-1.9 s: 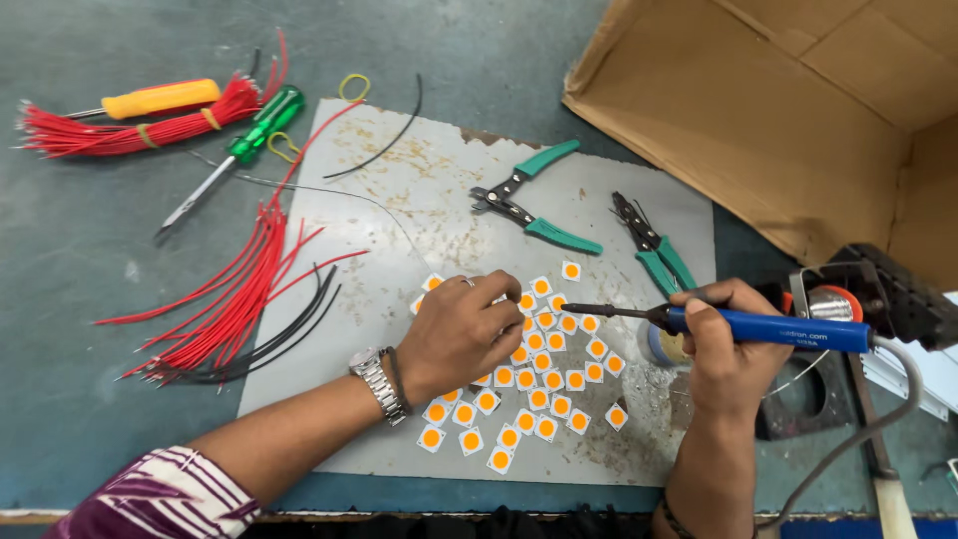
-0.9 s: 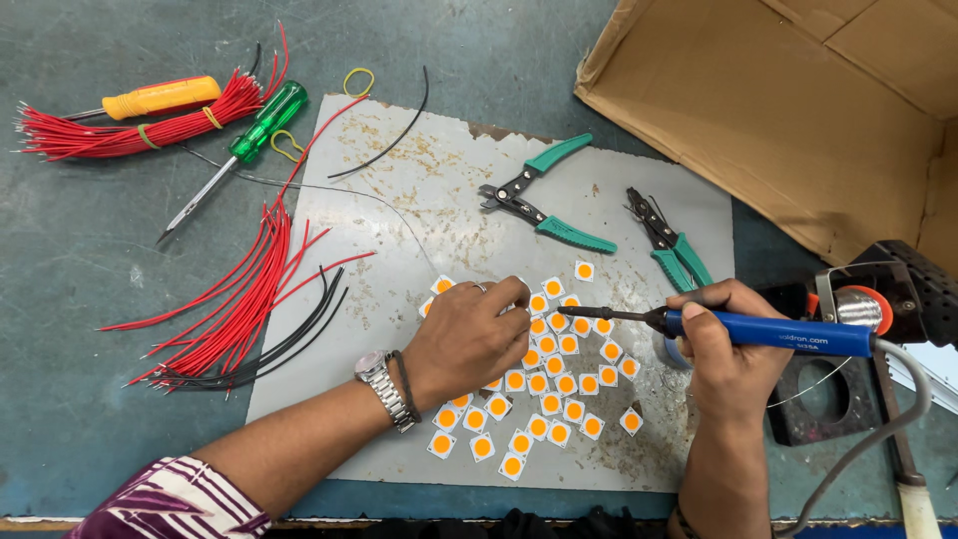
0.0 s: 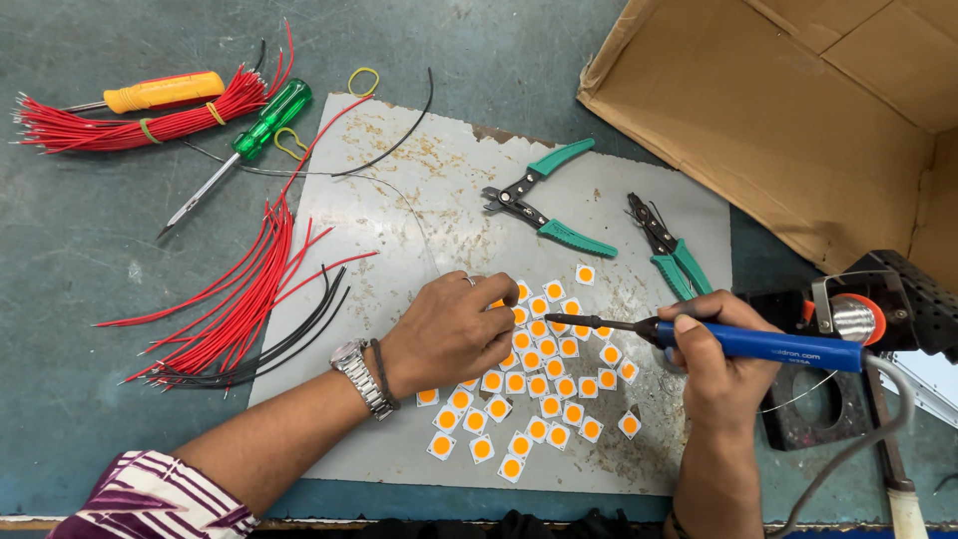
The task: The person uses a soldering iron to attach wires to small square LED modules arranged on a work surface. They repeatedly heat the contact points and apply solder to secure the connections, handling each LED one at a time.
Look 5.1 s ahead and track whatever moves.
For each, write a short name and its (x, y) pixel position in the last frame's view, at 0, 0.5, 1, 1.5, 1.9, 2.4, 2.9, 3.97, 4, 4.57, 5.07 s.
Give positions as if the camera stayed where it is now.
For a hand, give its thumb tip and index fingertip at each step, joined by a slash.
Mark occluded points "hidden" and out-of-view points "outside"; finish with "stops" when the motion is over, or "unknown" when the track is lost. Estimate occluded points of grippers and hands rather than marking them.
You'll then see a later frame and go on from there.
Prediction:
blue soldering iron: (707, 337) (714, 335) (690, 335) (738, 344) (734, 344) (714, 342) (734, 344) (732, 342) (724, 341) (617, 310) (619, 310)
thin silver solder wire: (356, 175) (354, 172) (353, 173) (355, 174) (359, 205) (359, 203) (367, 209) hidden hidden hidden hidden
left hand: (507, 332)/(494, 331) (507, 328)/(495, 325) (505, 332)/(493, 330) (510, 333)/(500, 328) (529, 350)/(522, 343) (519, 344)/(518, 341) (532, 357)/(526, 350) (514, 344)/(510, 341) (507, 343)/(504, 337) (469, 297)/(472, 284) unknown
right hand: (685, 320)/(673, 315) (693, 316)/(679, 313) (670, 317)/(658, 313) (719, 326)/(705, 328) (711, 328)/(699, 327) (691, 328)/(680, 322) (711, 331)/(702, 328) (713, 330)/(701, 326) (706, 330)/(696, 324) (614, 306)/(599, 292) (615, 305)/(600, 289)

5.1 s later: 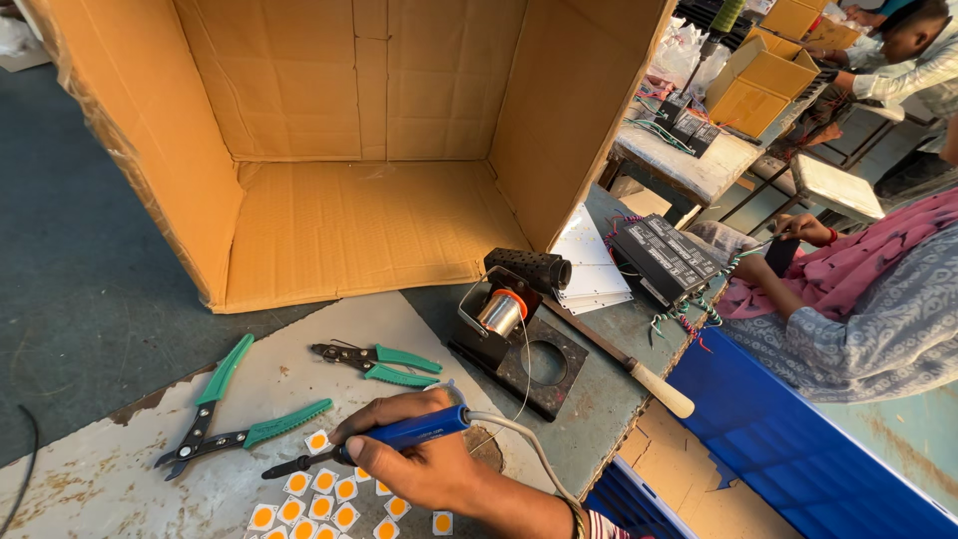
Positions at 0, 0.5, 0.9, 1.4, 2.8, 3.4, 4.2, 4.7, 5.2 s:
blue soldering iron: (367, 443) (365, 446) (367, 440) (368, 438) (402, 417) (478, 377) (458, 402) (452, 407) (461, 396)
thin silver solder wire: hidden hidden (211, 527) (204, 509) hidden outside outside outside outside
right hand: (355, 446)/(343, 439) (356, 449)/(340, 440) (356, 442)/(343, 432) (357, 439)/(341, 431) (382, 424)/(372, 416) (467, 374)/(458, 373) (439, 405)/(429, 400) (432, 410)/(423, 405) (445, 392)/(438, 396)

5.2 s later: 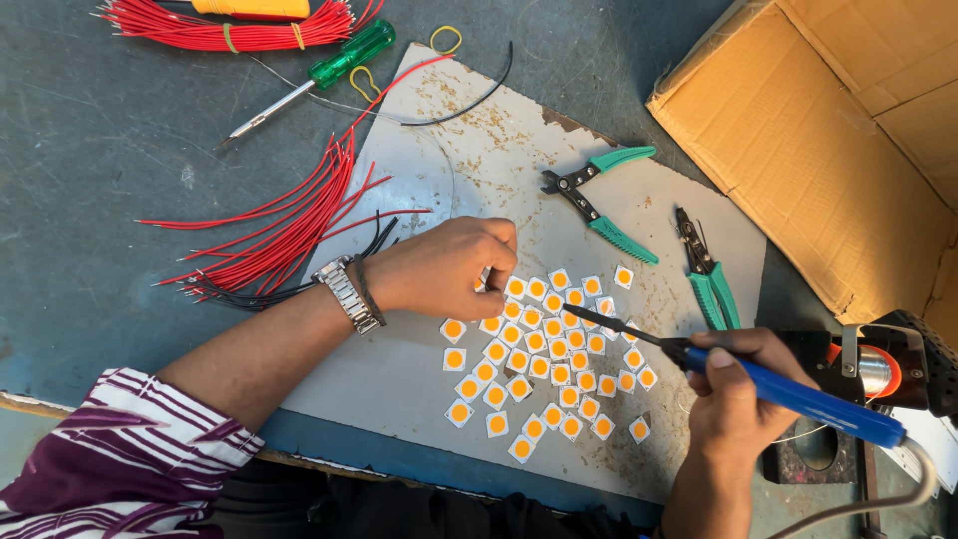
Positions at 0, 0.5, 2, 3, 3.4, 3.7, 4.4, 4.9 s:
blue soldering iron: (730, 373) (700, 366) (675, 336) (678, 335) (687, 340) (697, 345) (689, 340) (677, 335)
left hand: (496, 303)/(481, 290) (497, 305)/(482, 295) (493, 276)/(475, 264) (501, 287)/(485, 277) stops
right hand: (724, 355)/(707, 348) (688, 350)/(677, 340) (670, 322)/(661, 310) (673, 321)/(665, 310) (688, 327)/(677, 317) (702, 330)/(689, 322) (692, 327)/(681, 315) (673, 319)/(666, 309)

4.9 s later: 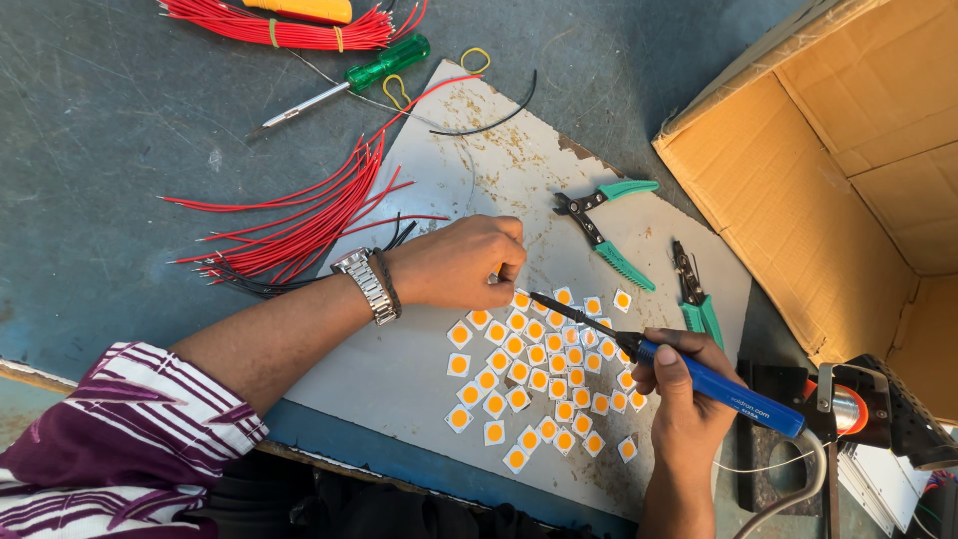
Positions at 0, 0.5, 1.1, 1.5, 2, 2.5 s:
right hand: (663, 345)/(656, 336) (661, 349)/(654, 337) (658, 353)/(651, 341) (649, 354)/(642, 342) (679, 366)/(669, 355) (659, 357)/(650, 344)

